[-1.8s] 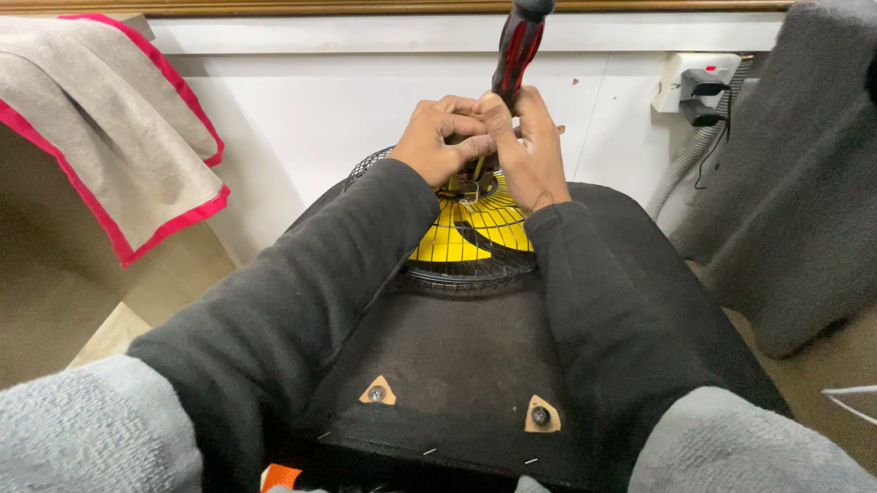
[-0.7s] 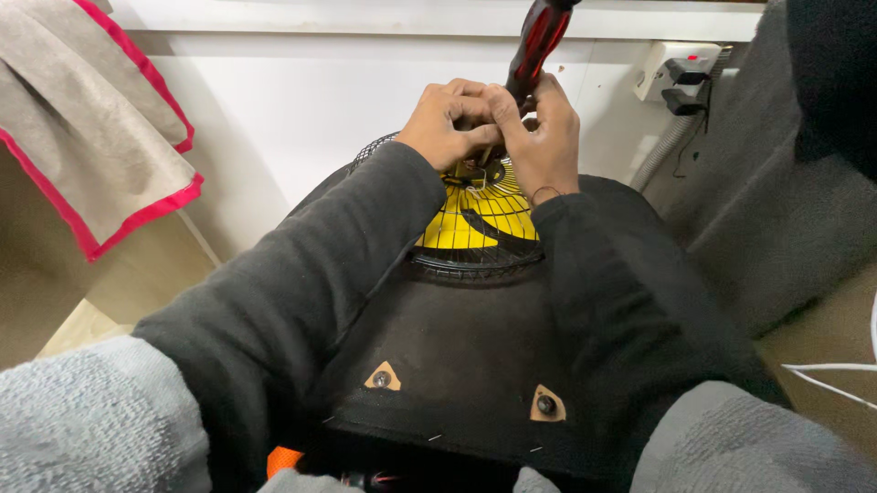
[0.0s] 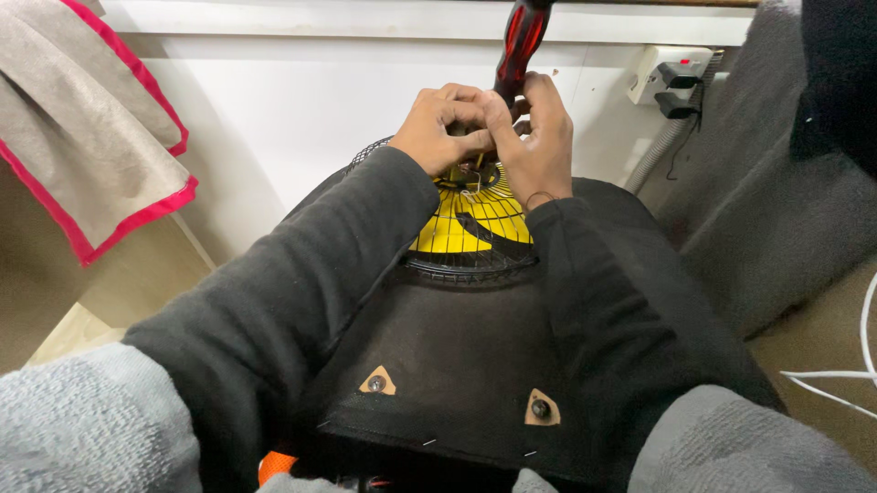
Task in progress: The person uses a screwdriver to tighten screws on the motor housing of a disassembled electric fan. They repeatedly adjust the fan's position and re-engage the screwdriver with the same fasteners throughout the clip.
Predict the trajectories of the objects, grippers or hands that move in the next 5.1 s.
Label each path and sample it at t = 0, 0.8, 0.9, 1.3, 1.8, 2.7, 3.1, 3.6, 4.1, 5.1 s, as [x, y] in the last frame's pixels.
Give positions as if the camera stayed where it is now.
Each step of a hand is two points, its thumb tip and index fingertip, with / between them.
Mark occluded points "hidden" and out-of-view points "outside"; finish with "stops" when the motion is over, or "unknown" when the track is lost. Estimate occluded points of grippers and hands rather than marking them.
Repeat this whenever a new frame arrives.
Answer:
red and black screwdriver: [511, 74] [508, 82] [507, 84] [491, 83] [490, 81] [503, 84] [489, 84] [489, 74] [493, 73] [484, 74]
left hand: [491, 141]/[493, 124] [487, 139]/[485, 127] [485, 138]/[484, 126] [477, 135]/[474, 125] [475, 137]/[476, 122] [485, 140]/[485, 128] [479, 138]/[482, 126] [484, 123]/[485, 114] stops
right hand: [489, 98]/[501, 92] [483, 102]/[496, 91] [479, 104]/[494, 92] [471, 107]/[481, 93] [472, 108]/[479, 92] [476, 103]/[497, 95] [471, 105]/[491, 99] [475, 90]/[480, 95] [480, 90]/[476, 75] [475, 98]/[476, 75]

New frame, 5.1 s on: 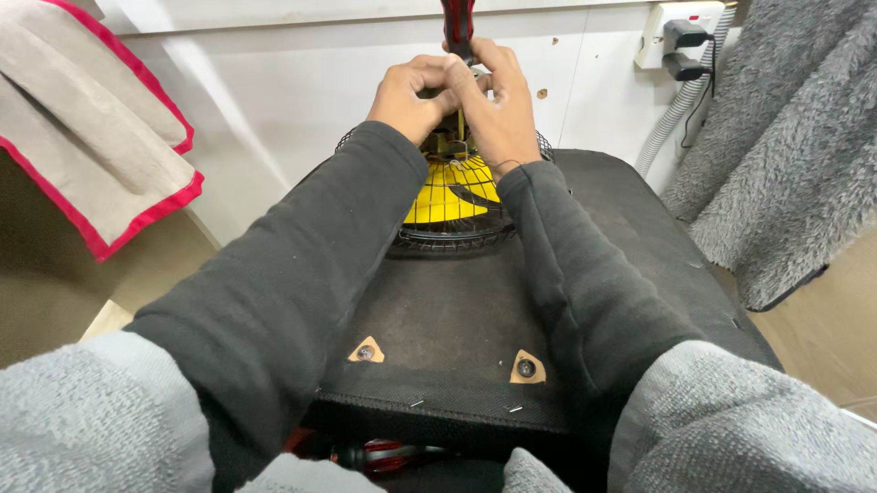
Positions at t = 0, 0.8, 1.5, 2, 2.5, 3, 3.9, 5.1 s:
red and black screwdriver: [459, 40] [454, 37] [453, 39] [463, 42] [456, 44] [459, 43] [460, 40] [479, 44]
left hand: [463, 91]/[470, 79] [466, 88]/[469, 86] [465, 85]/[467, 74] [466, 92]/[465, 83] [465, 89]/[464, 84] [465, 88]/[467, 84] [468, 105]/[470, 92] [469, 109]/[472, 85]

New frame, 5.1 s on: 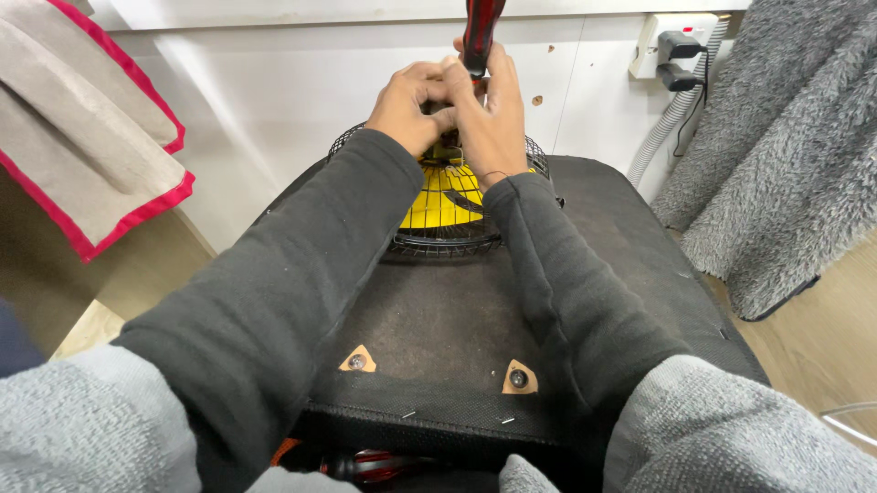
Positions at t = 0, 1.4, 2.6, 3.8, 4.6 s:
right hand: [455, 66]/[460, 49] [441, 80]/[462, 62] [454, 75]/[463, 52] [449, 80]/[460, 54] [445, 80]/[465, 61]

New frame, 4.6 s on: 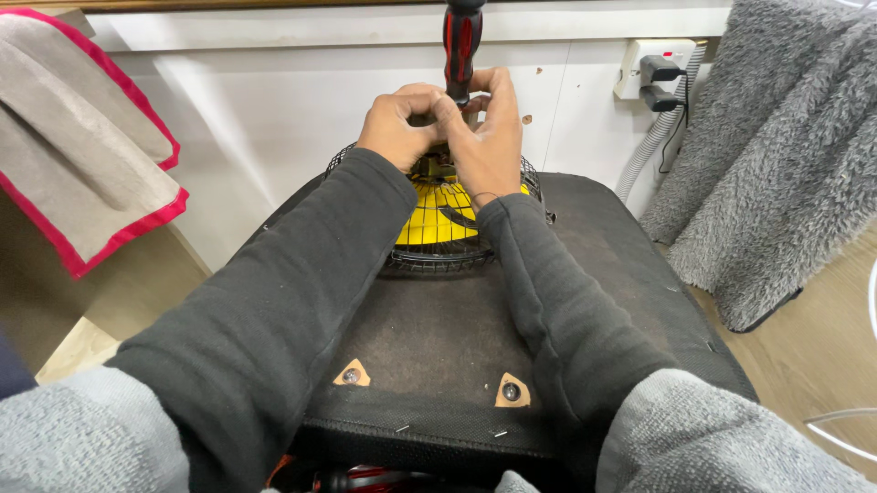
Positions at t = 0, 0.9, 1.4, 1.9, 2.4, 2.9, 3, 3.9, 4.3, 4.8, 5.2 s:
red and black screwdriver: [458, 79] [460, 76] [453, 78] [458, 76] [465, 74] [466, 75] [471, 78] [546, 73] [491, 72] [502, 38] [492, 38]
left hand: [457, 124]/[455, 113] [454, 122]/[454, 112] [456, 124]/[460, 114] [455, 128]/[460, 116] [456, 125]/[460, 118] [456, 127]/[458, 119] [456, 130]/[459, 117] [397, 91]/[413, 94] [399, 87]/[408, 99] [406, 89]/[407, 87] [407, 97]/[425, 94]
right hand: [439, 101]/[458, 83] [442, 101]/[457, 84] [443, 99]/[452, 80] [453, 95]/[455, 79] [458, 91]/[454, 76] [456, 88]/[460, 88] [450, 92]/[464, 95] [527, 75]/[520, 80] [470, 95]/[475, 76] [478, 51]/[490, 32] [470, 48]/[479, 38]

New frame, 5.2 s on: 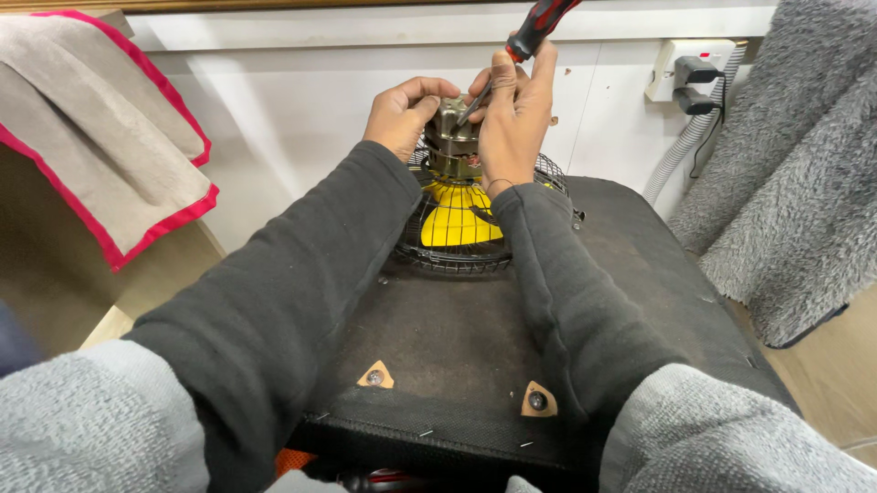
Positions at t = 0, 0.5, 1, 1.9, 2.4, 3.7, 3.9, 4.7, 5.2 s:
red and black screwdriver: [522, 42] [504, 36] [469, 41] [463, 40] [475, 37] [478, 42] [469, 43] [489, 42] [472, 38]
left hand: [435, 102]/[452, 98] [465, 118]/[465, 112] [462, 112]/[464, 102] [461, 112]/[464, 106] [461, 114]/[462, 107] [457, 115]/[462, 107] [459, 122]/[459, 111] [461, 119]/[461, 107] [454, 118]/[455, 105]
right hand: [500, 53]/[508, 43] [482, 60]/[514, 18] [455, 76]/[451, 73] [455, 82]/[448, 79] [459, 81]/[452, 79] [461, 81]/[451, 78] [456, 85]/[455, 88] [467, 80]/[454, 79] [458, 84]/[446, 82]

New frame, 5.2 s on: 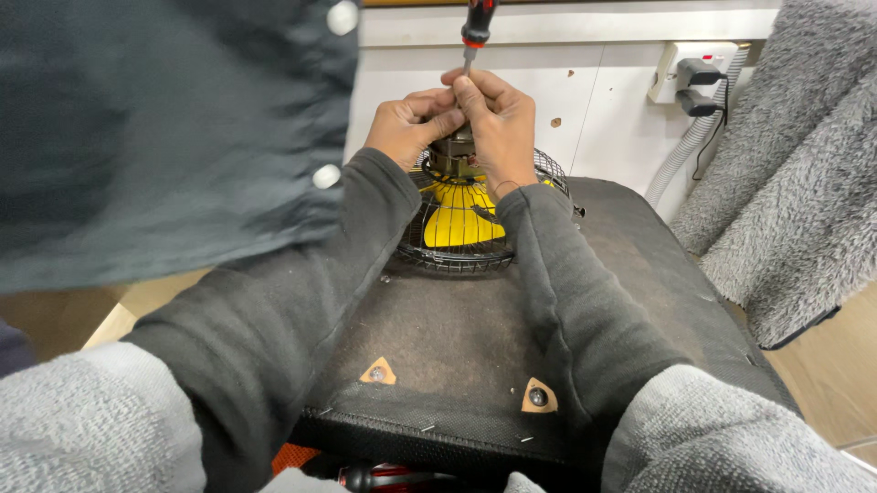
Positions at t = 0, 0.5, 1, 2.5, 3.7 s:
right hand: [460, 83]/[448, 81] [453, 82]/[443, 78] [452, 85]/[444, 83] [455, 80]/[472, 102] [466, 81]/[455, 76]

